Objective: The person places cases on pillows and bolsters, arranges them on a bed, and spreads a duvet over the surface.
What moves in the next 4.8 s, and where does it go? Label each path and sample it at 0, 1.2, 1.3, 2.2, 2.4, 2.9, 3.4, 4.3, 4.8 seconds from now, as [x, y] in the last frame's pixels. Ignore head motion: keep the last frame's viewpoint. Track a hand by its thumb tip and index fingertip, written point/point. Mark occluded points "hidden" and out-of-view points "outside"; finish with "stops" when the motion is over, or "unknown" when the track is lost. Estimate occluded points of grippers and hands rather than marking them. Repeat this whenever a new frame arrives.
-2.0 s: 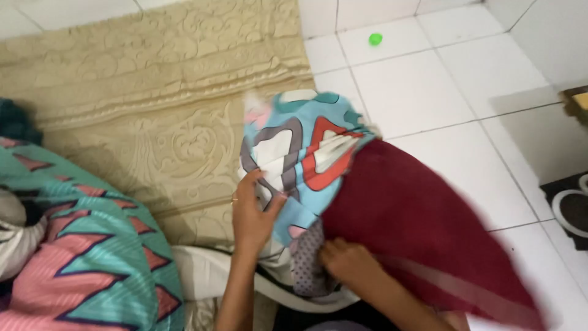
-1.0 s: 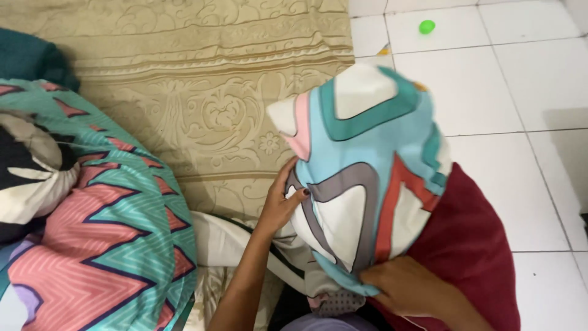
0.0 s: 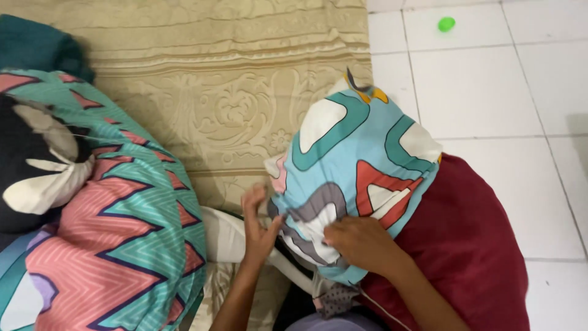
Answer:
light blue patterned pillowcase: [354, 175] [348, 172] [350, 178] [348, 173] [372, 161] [355, 167] [361, 168] [373, 170] [383, 168]
left hand: [282, 214]/[264, 193] [288, 210]/[260, 200] [296, 220]/[281, 209] [299, 221]/[292, 211] [333, 190]/[329, 183] [330, 255]/[328, 250] [337, 239]/[326, 232] [327, 260]/[328, 250] [365, 219]/[359, 194]
right hand: [330, 244]/[335, 243] [344, 221]/[355, 225] [348, 251]/[362, 251] [339, 261]/[341, 259] [366, 250]/[368, 248] [345, 242]/[350, 232] [375, 196]/[363, 186] [360, 208]/[383, 188] [401, 234]/[401, 232]

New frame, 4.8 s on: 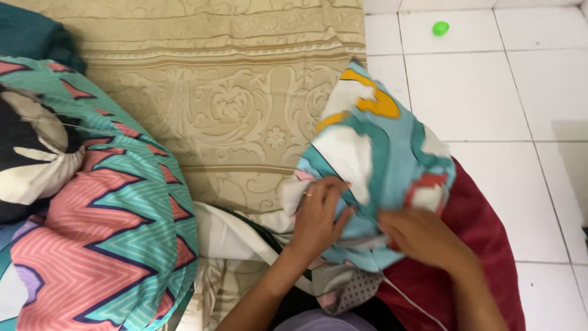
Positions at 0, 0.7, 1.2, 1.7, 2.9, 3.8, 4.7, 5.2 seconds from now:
light blue patterned pillowcase: [375, 165] [370, 170] [361, 173] [379, 181] [381, 108] [309, 131] [338, 182] [319, 184]
maroon pillow: [455, 253] [452, 262] [457, 267] [460, 271] outside [422, 217] [429, 251] [477, 268]
left hand: [356, 215]/[350, 190] [382, 267]/[378, 257] [405, 297]/[391, 288] [394, 304]/[386, 297] [491, 283]/[486, 269] [339, 151]/[340, 147] [385, 216]/[393, 190] [489, 237]/[513, 223]
right hand: [391, 231]/[390, 229] [447, 199]/[448, 199] [467, 192]/[464, 197] [447, 176]/[446, 153] [563, 226]/outside [363, 277]/[380, 223] [440, 167]/[452, 157] [401, 217]/[440, 199]

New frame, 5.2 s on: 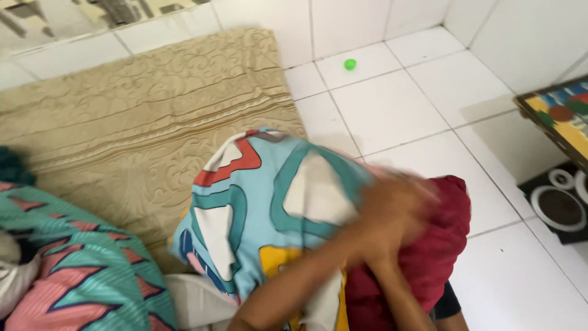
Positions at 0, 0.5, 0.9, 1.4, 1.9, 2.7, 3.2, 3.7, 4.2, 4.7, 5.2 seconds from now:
light blue patterned pillowcase: [271, 221] [283, 216] [258, 149] [267, 119] [250, 120] [212, 159] [218, 143] [261, 149] [249, 150] [258, 164] [254, 204]
maroon pillow: [413, 248] [404, 251] [395, 159] [318, 204] [314, 215] [320, 228] [290, 258] [304, 251] [308, 254] [310, 267] [327, 275]
left hand: [417, 219]/[428, 202] [385, 234]/[385, 232] [348, 161]/[339, 133] [245, 247]/[249, 240] [264, 162]/[251, 144] [265, 251]/[260, 250] [263, 173]/[267, 166] [257, 202]/[258, 187] [264, 205]/[251, 186] [206, 239]/[198, 222] [244, 317]/[241, 312]
right hand: [350, 227]/[373, 201] [436, 203]/[444, 197] [451, 181]/[445, 171] [286, 309]/[279, 279] [281, 234]/[279, 202] [305, 168]/[323, 141] [265, 247]/[282, 207] [338, 196]/[355, 186] [305, 199]/[306, 196] [361, 199]/[353, 194] [358, 190]/[350, 180]

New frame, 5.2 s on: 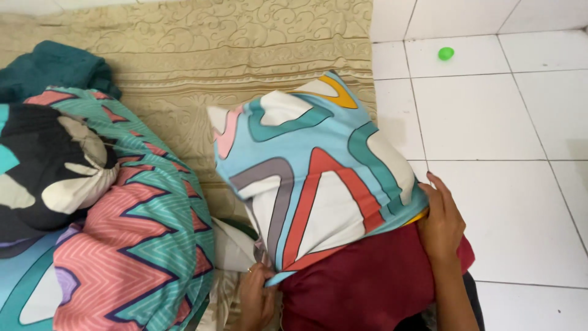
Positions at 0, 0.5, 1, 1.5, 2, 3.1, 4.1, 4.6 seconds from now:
light blue patterned pillowcase: [312, 179] [274, 202] [325, 192] [374, 123] [363, 102] [341, 125] [350, 127] [349, 87]
maroon pillow: [367, 271] [389, 250] [381, 286] [395, 227] [411, 192] [364, 223] [354, 220] [310, 149]
left hand: [274, 280]/[273, 275] [302, 327]/[298, 328] [304, 276]/[294, 275] [334, 162]/[332, 162] [277, 217]/[274, 197] [308, 282]/[282, 272] [358, 242]/[377, 217] [256, 147]/[255, 116]
right hand: [427, 198]/[423, 185] [337, 240]/[326, 232] [385, 307]/[375, 288] [348, 249]/[341, 220] [443, 185]/[477, 188] [326, 258]/[305, 238] [439, 238]/[445, 214] [313, 216]/[309, 193]

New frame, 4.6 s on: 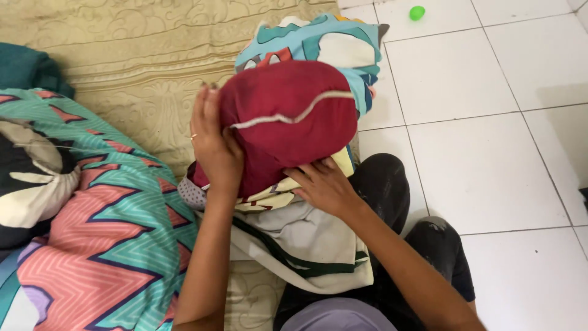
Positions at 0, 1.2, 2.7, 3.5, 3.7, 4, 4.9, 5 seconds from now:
light blue patterned pillowcase: [317, 51] [329, 91] [321, 102] [333, 114] [329, 109] [324, 106] [329, 92] [328, 85]
maroon pillow: [285, 124] [337, 176] [323, 195] [353, 190] [353, 189] [348, 185] [372, 240] [372, 240]
left hand: [225, 128]/[218, 93] [374, 217]/[383, 199] [380, 206]/[376, 197] [337, 243]/[347, 238] [345, 231]/[351, 230] [350, 227]/[357, 218] [325, 138]/[328, 125] [318, 135]/[323, 127]
right hand: [297, 194]/[289, 171] [362, 173]/[385, 171] [412, 201]/[403, 198] [368, 258]/[382, 246] [379, 264]/[386, 251] [372, 252]/[371, 250] [361, 123]/[351, 107] [374, 120]/[363, 109]

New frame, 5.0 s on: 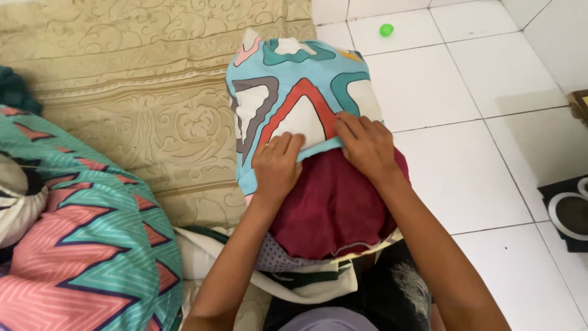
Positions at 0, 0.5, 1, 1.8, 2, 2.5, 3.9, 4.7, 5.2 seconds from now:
light blue patterned pillowcase: [303, 101] [321, 131] [329, 140] [327, 148] [327, 148] [309, 142] [316, 175] [311, 163] [312, 165]
maroon pillow: [329, 202] [329, 202] [329, 202] [329, 202] [353, 254] [322, 252] [297, 284] [333, 290] [326, 285]
left hand: [295, 148]/[300, 141] [270, 216]/[273, 211] [329, 238]/[330, 228] [326, 235]/[326, 234] [315, 240]/[319, 219] [360, 143]/[364, 130] [222, 247]/[231, 237] [315, 269]/[311, 231] [242, 137]/[235, 146]
right hand: [348, 133]/[338, 123] [402, 186]/[397, 186] [375, 205]/[373, 191] [411, 192]/[418, 182] [403, 218]/[406, 199] [395, 227]/[392, 204] [363, 286]/[360, 286] [386, 186]/[376, 183] [364, 166]/[385, 165]

